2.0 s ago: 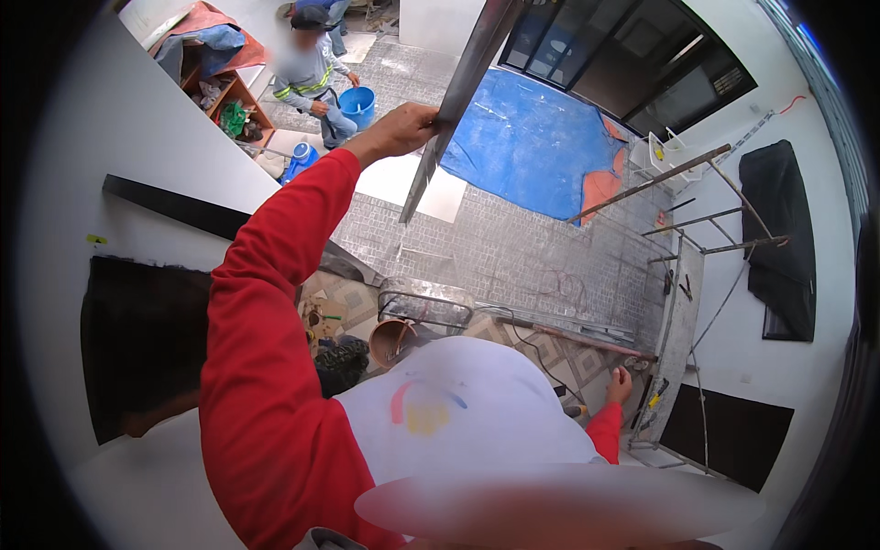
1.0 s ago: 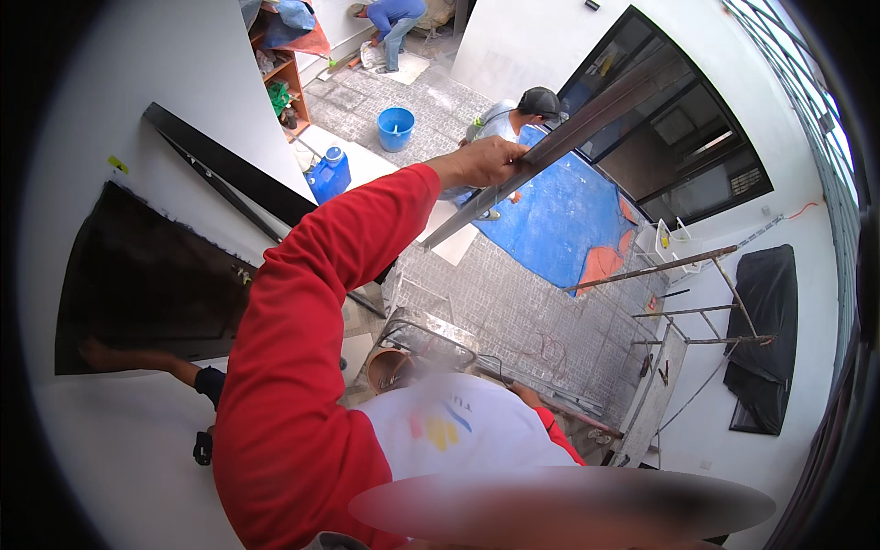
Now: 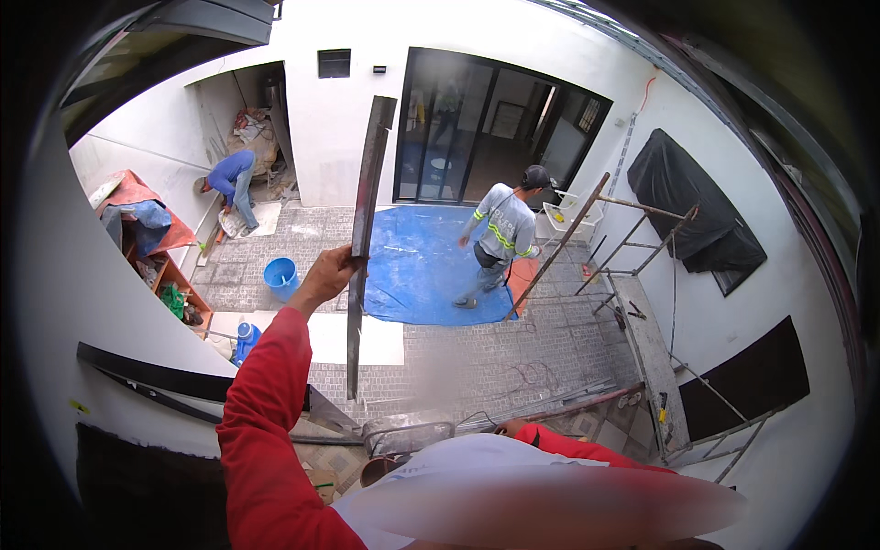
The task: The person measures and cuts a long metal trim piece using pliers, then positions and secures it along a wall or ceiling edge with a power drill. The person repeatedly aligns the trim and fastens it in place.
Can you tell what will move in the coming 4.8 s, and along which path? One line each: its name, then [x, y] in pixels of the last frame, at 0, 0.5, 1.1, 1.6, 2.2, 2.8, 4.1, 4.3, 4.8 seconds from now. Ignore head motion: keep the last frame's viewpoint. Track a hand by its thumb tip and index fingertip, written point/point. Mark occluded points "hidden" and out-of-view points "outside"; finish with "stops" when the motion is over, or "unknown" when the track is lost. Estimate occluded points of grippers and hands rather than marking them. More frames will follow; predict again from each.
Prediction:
long dark metal trim piece: [360, 247] [350, 246] [342, 243] [344, 247] [343, 243] [341, 243] [325, 237] [326, 236] [333, 236]
left hand: [362, 261]/[367, 258] [354, 267]/[358, 268] [347, 266]/[353, 266] [348, 267]/[353, 268] [347, 267]/[353, 269] [346, 269]/[351, 270] [333, 246]/[341, 250] [333, 247]/[341, 250] [338, 253]/[343, 257]
right hand: [496, 440]/[495, 434] [488, 446]/[489, 439] [486, 448]/[487, 440] [489, 453]/[490, 445] [490, 452]/[492, 445] [520, 422]/[529, 409] [650, 423]/[669, 425] stops

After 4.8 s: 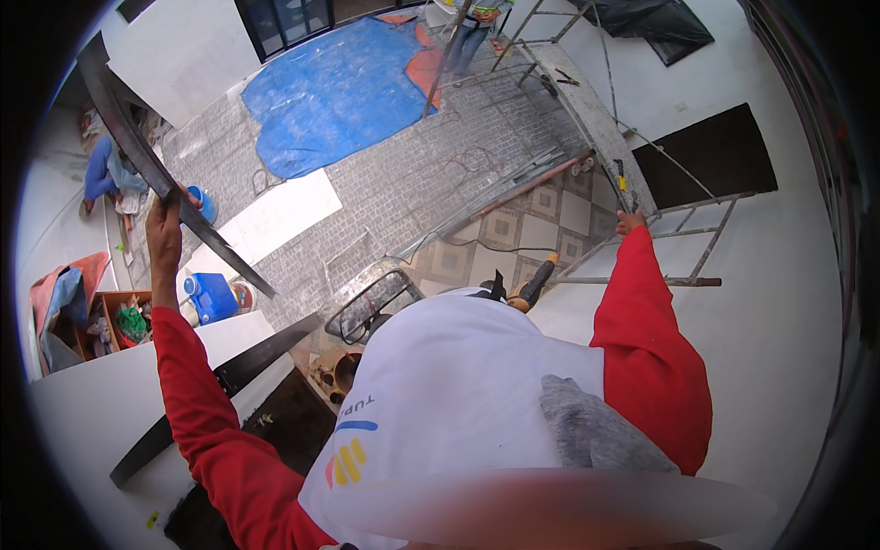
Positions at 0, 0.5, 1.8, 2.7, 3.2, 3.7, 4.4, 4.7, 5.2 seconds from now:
long dark metal trim piece: [159, 181] [195, 204] [191, 211] [185, 172] [190, 169] [190, 169] [192, 168] [192, 166] [175, 180]
red-handled pliers: hidden hidden [434, 99] [455, 242] [426, 197] hidden hidden hidden hidden
left hand: [174, 193]/[183, 190] [183, 188]/[191, 183] [176, 195]/[188, 191] [191, 198]/[198, 195] [192, 188]/[200, 184] [192, 190]/[201, 184] [193, 191]/[202, 184] [193, 191]/[200, 190] [186, 195]/[195, 194]
right hand: [617, 211]/[636, 211] [595, 193]/[606, 186] [434, 152]/[445, 122] [437, 226]/[449, 249] [418, 184]/[418, 199] unknown

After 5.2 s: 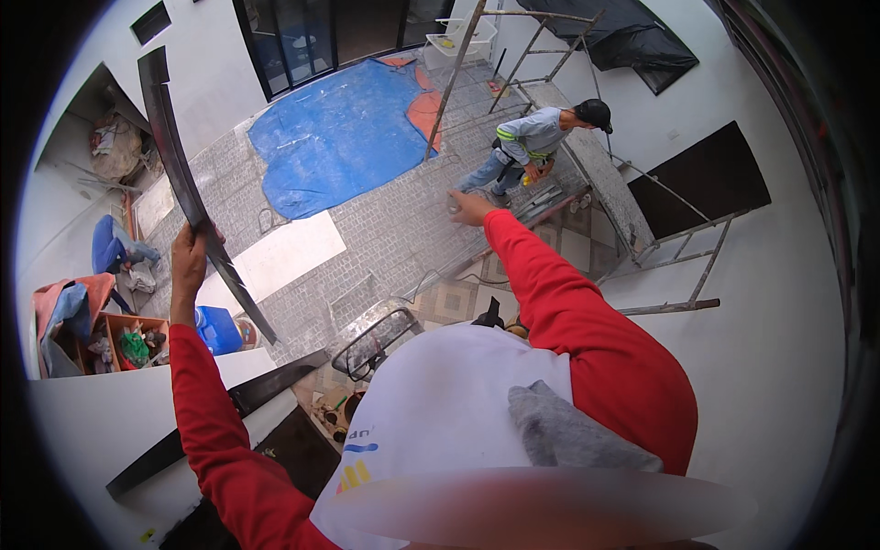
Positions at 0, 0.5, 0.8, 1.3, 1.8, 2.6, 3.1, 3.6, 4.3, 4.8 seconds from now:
long dark metal trim piece: [193, 209] [191, 211] [189, 211] [188, 211] [188, 219] [204, 212] [207, 205] [215, 183] [223, 187] [228, 191]
yellow and black hand tool: [616, 212] [616, 212] [616, 212] [616, 212] [616, 212] [451, 167] [440, 71] hidden hidden hidden
left hand: [203, 225]/[211, 225] [203, 228]/[210, 227] [202, 228]/[208, 228] [201, 230]/[208, 228] [199, 232]/[206, 232] [212, 234]/[218, 239] [209, 226]/[214, 224] [215, 215]/[219, 210] [219, 211]/[227, 204] [221, 211]/[228, 195]
right hand: [457, 218]/[450, 188] [498, 257]/[501, 245] [497, 255]/[500, 245] [493, 255]/[497, 244] [473, 218]/[485, 196] [451, 181]/[459, 169] [499, 69]/[514, 44] unknown

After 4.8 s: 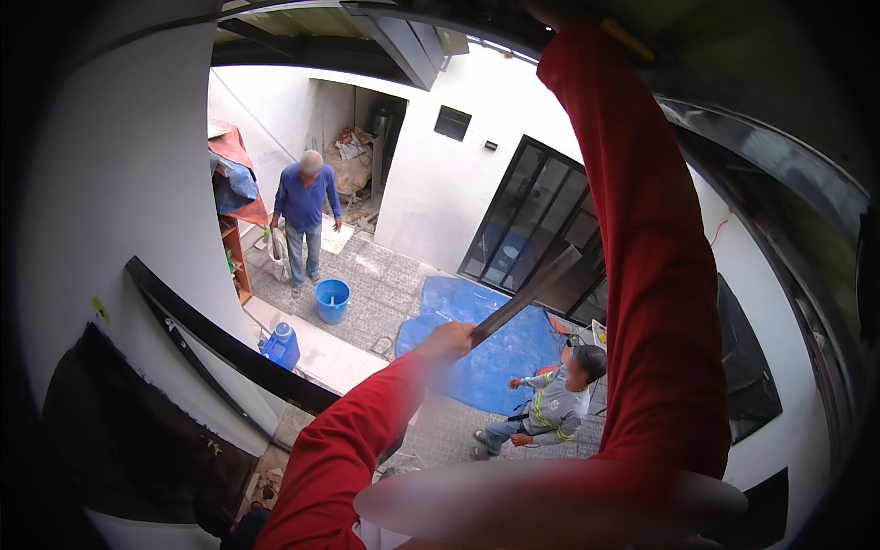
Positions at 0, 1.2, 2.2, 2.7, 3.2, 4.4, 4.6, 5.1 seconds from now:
long dark metal trim piece: [484, 330] [483, 329] [485, 328] [485, 327] [483, 326] [469, 315] stops
left hand: [472, 335]/[478, 330] [472, 334]/[477, 330] [472, 336]/[476, 332] [471, 335]/[474, 331] [466, 334]/[469, 330] [466, 321]/[469, 324] [466, 321]/[466, 327] [478, 314]/[478, 319]
right hand: outside outside outside outside [524, 61]/[527, 36] [737, 177]/[740, 170] [740, 190]/[745, 182] [701, 297]/[711, 286]

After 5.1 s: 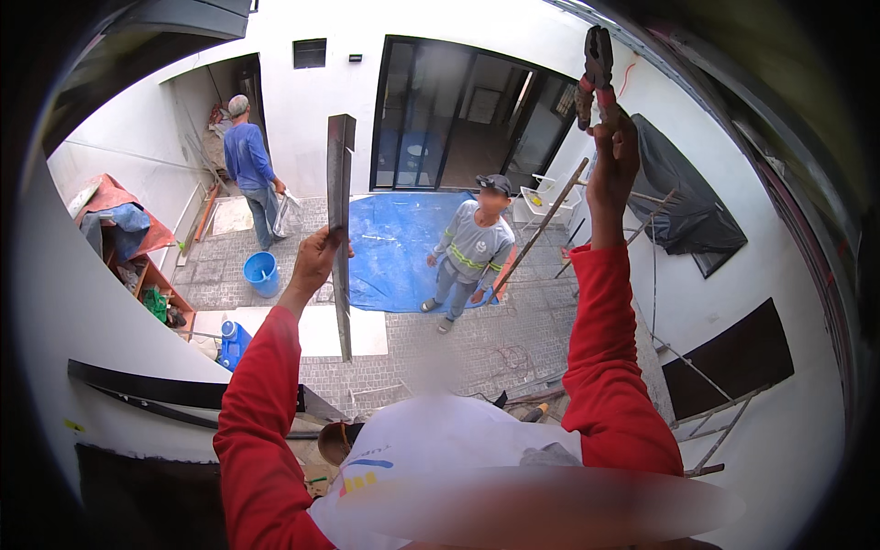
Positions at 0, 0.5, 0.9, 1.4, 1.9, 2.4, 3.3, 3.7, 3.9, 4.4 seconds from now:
long dark metal trim piece: [338, 234] [354, 246] [366, 256] [376, 269] [377, 274] [378, 277] [379, 293] [378, 306] stops
red-handled pliers: [598, 82] [457, 312] [463, 295] [449, 245] [446, 244] [453, 242] [448, 258] [444, 271] stops
left hand: [342, 233]/[347, 238] [359, 242]/[366, 248] [371, 252]/[375, 250] [372, 264]/[382, 247] [374, 265]/[383, 250] [379, 266]/[384, 253] [397, 230]/[392, 215] [390, 245]/[394, 232] [392, 257]/[398, 247] [390, 254]/[393, 246]
right hand: [596, 124]/[607, 109] [466, 339]/[452, 313] [461, 337]/[455, 307] [462, 286]/[459, 269] [465, 270]/[459, 255] [469, 272]/[471, 257] [462, 286]/[474, 267] [460, 290]/[470, 282] [467, 296]/[471, 285] [459, 310]/[457, 283]

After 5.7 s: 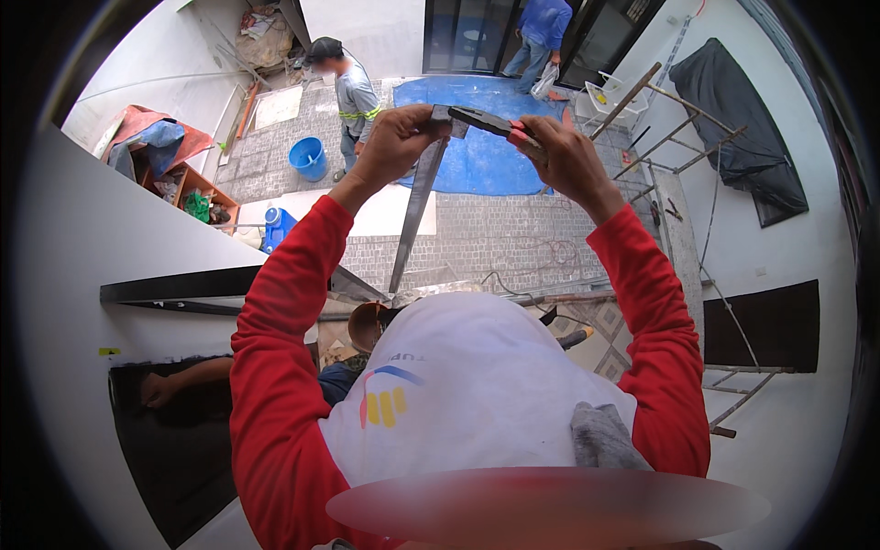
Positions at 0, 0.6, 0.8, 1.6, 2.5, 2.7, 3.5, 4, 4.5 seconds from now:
long dark metal trim piece: [422, 186] [426, 182] [432, 182] [428, 194] [457, 133] [448, 110] [441, 125] [448, 125] [477, 80]
red-handled pliers: [509, 131] [510, 128] [508, 133] [507, 145] [559, 80] [569, 87] [468, 182] [470, 168] [488, 143]
left hand: [443, 130]/[449, 128] [442, 124]/[442, 121] [437, 117]/[439, 113] [447, 127]/[455, 122] [457, 144]/[465, 143] [442, 113]/[449, 105] [420, 23]/[423, 14] [447, 132]/[450, 114] [428, 105]/[436, 94]
right hand: [515, 143]/[520, 128] [538, 134]/[519, 105] [539, 139]/[518, 110] [512, 153]/[521, 143] [565, 99]/[571, 77] [563, 114]/[562, 97] [451, 207]/[457, 195] [454, 189]/[460, 178] [479, 166]/[485, 157]

